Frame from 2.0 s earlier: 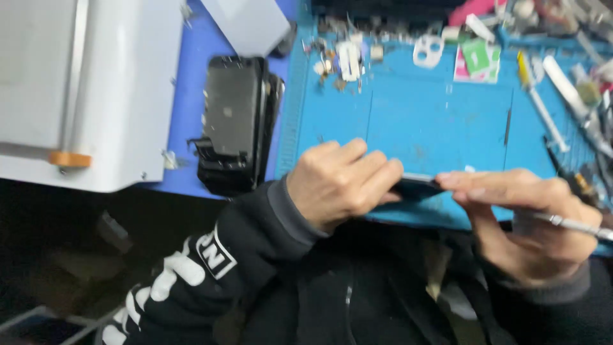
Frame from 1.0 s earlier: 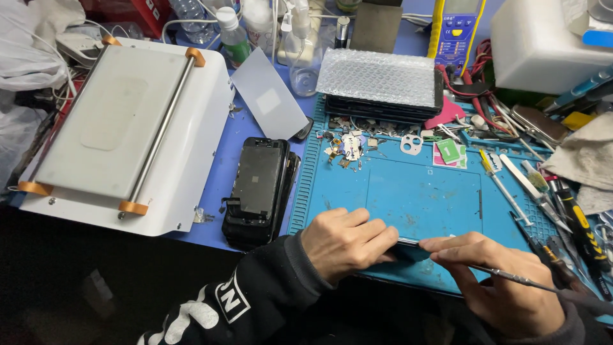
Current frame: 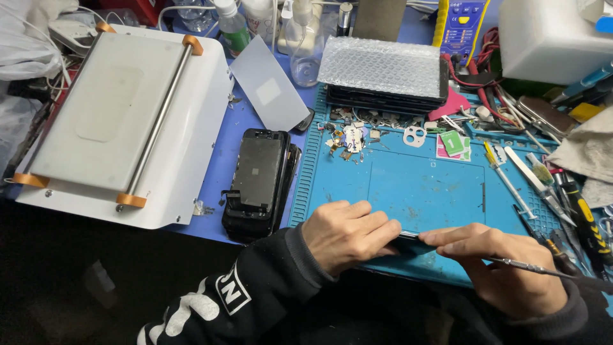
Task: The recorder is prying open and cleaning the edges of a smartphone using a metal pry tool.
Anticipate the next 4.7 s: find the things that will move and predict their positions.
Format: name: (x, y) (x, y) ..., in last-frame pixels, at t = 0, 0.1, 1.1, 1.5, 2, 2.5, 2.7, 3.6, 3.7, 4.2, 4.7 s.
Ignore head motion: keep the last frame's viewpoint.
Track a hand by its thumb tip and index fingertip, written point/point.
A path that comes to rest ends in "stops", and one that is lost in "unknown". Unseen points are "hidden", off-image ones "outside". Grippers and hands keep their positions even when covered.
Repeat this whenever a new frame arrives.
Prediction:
black smartphone: (402, 241) (402, 240) (394, 240) (391, 240) (392, 243) (392, 243) (394, 243) (393, 243) (395, 243) (392, 244) (392, 248)
metal pry tool: (512, 263) (516, 256) (502, 259) (486, 287) (486, 260) (483, 242) (486, 248) (477, 268) (491, 255) (482, 287) (482, 279)
left hand: (394, 248)/(385, 233) (394, 247)/(384, 232) (387, 246)/(380, 227) (384, 247)/(380, 225) (377, 234)/(374, 232) (375, 233)/(373, 234) (379, 231)/(373, 233) (383, 237)/(379, 230) (388, 249)/(381, 234) (388, 247)/(383, 235) (386, 240)/(382, 236)
right hand: (456, 256)/(450, 250) (453, 256)/(450, 247) (430, 241)/(444, 236) (422, 247)/(427, 248) (423, 240)/(427, 238) (421, 240)/(431, 231) (421, 241)/(430, 234) (423, 233)/(420, 238) (424, 239)/(431, 235) (423, 246)/(416, 243) (416, 245)/(416, 244)

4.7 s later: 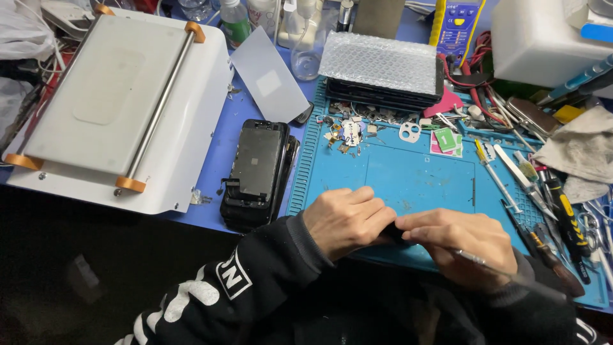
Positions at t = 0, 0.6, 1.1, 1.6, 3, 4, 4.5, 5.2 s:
black smartphone: (391, 233) (388, 228) (384, 227) (392, 217) (409, 221) stops
metal pry tool: (481, 263) (467, 273) (465, 259) (517, 224) (518, 248) (504, 245) (508, 248) (519, 245)
left hand: (385, 225)/(381, 221) (396, 226)/(413, 185) (394, 213)/(406, 179) (395, 234)/(401, 179) (390, 217)/(402, 202) (389, 217)/(400, 204) (385, 214)/(396, 204) (391, 219)/(398, 204)
right hand: (416, 230)/(416, 228) (412, 228)/(406, 226) (404, 215)/(402, 218) (439, 211)/(447, 212) (452, 226)/(477, 223) (434, 227)/(451, 221) (439, 234)/(455, 227) (462, 223)/(469, 224)

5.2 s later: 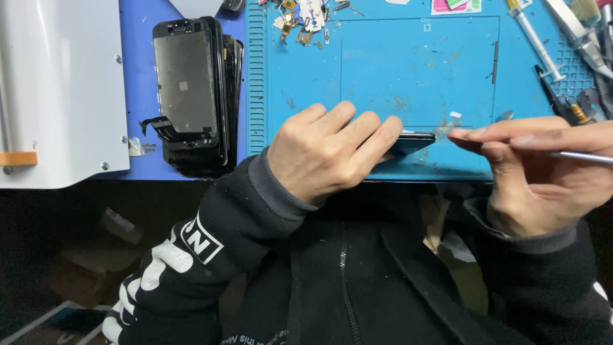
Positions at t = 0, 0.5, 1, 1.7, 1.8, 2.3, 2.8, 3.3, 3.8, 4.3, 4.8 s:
black smartphone: (402, 143) (364, 128) (367, 116) (384, 93) (387, 98) (402, 106) (418, 111) stops
metal pry tool: (582, 156) (575, 143) (589, 128) outside outside outside outside outside outside outside outside
left hand: (382, 138)/(389, 116) (392, 142)/(438, 116) (393, 141)/(444, 100) (436, 109)/(384, 36) (437, 110)/(388, 41) (451, 120)/(413, 54) (456, 123)/(426, 62) (453, 116)/(415, 57) (455, 117)/(420, 65) (450, 120)/(418, 67) (447, 122)/(416, 64)
right hand: (491, 129)/(502, 131) (474, 133)/(514, 125) (481, 123)/(513, 108) (526, 46)/(561, 52) (499, 55)/(534, 50) (483, 86)/(483, 94) (486, 66)/(485, 86) (507, 77)/(505, 98) (481, 80)/(486, 92) (541, 92)/(566, 91) (514, 95)/(529, 112)

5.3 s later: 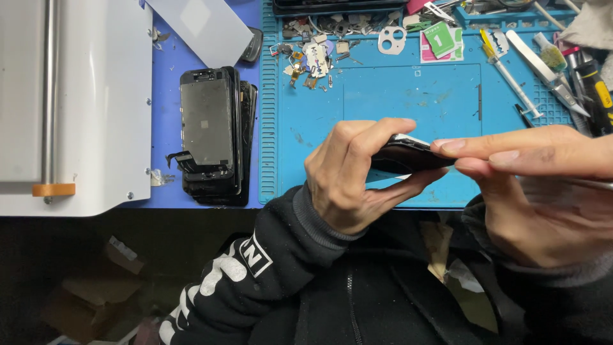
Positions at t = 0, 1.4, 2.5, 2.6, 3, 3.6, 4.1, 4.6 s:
black smartphone: (406, 157) (410, 169) (409, 161) (407, 162) (408, 159) (386, 151) (391, 155) (390, 157)
metal pry tool: (589, 183) (606, 214) (593, 204) (591, 202) (597, 197) (590, 178) (588, 189) (482, 161)
left hand: (439, 166)/(405, 120) (443, 177)/(393, 147) (441, 166)/(388, 144) (441, 162)/(387, 143) (438, 164)/(381, 143) (435, 160)/(369, 139) (437, 161)/(363, 141) (436, 166)/(362, 144)
right hand: (469, 144)/(491, 150) (451, 171)/(496, 159) (466, 175)/(458, 167) (466, 165)/(452, 162) (484, 148)/(486, 161) (476, 143)/(481, 154) (483, 152)/(490, 157) (516, 157)/(521, 165)

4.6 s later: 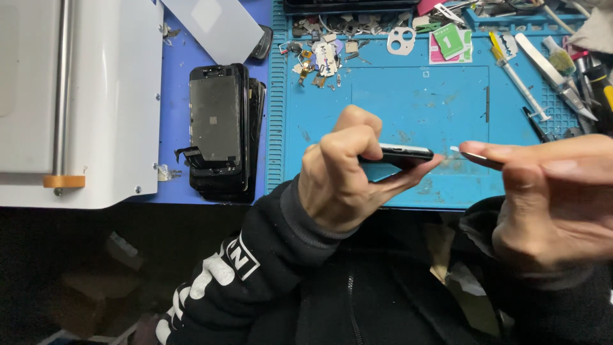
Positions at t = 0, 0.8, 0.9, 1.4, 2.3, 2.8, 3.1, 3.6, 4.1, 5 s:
black smartphone: (395, 156) (375, 149) (378, 149) (380, 151) (363, 154) (359, 153) (358, 157) (356, 157) (356, 159) (352, 158)
metal pry tool: (484, 161) (567, 182) (570, 179) (565, 168) (522, 169) (520, 185) (523, 189) (538, 180) (523, 205) (490, 223)
left hand: (439, 166)/(368, 143) (431, 151)/(346, 130) (431, 155)/(350, 134) (423, 159)/(350, 140) (408, 160)/(330, 144) (402, 160)/(326, 143) (403, 163)/(322, 148) (402, 164)/(322, 152) (403, 165)/(323, 152) (385, 163)/(322, 145)
right hand: (517, 157)/(522, 166) (460, 147)/(462, 150) (460, 146)/(460, 153) (457, 143)/(471, 150) (446, 145)/(484, 148) (437, 149)/(475, 161) (438, 158)/(479, 161) (430, 151)/(478, 153) (430, 159)/(477, 165) (423, 162)/(456, 176)

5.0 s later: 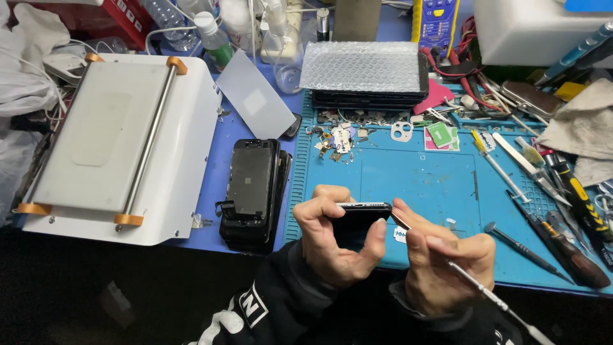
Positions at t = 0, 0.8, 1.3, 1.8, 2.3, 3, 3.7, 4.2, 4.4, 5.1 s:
black smartphone: (358, 220) (356, 217) (357, 213) (356, 215) (351, 215) (349, 214) (350, 211) (348, 214) (326, 200) (340, 207)
metal pry tool: (471, 280) (476, 283) (477, 272) (484, 241) (478, 279) (482, 259) (463, 300) (467, 280) (426, 255) (449, 227)
left hand: (384, 226)/(336, 208) (390, 215)/(332, 202) (381, 212)/(331, 199) (374, 209)/(331, 197) (371, 211)/(328, 200) (369, 208)/(325, 198) (369, 204)/(324, 195) (350, 191)/(318, 189) (307, 167)/(294, 169) (333, 172)/(304, 174)
right hand: (414, 228)/(441, 240) (409, 231)/(440, 234) (408, 226)/(441, 229) (412, 221)/(440, 224) (402, 235)/(432, 236) (403, 230)/(429, 232) (396, 228)/(426, 237) (389, 225)/(418, 235) (357, 204)/(381, 209) (367, 203)/(394, 205)

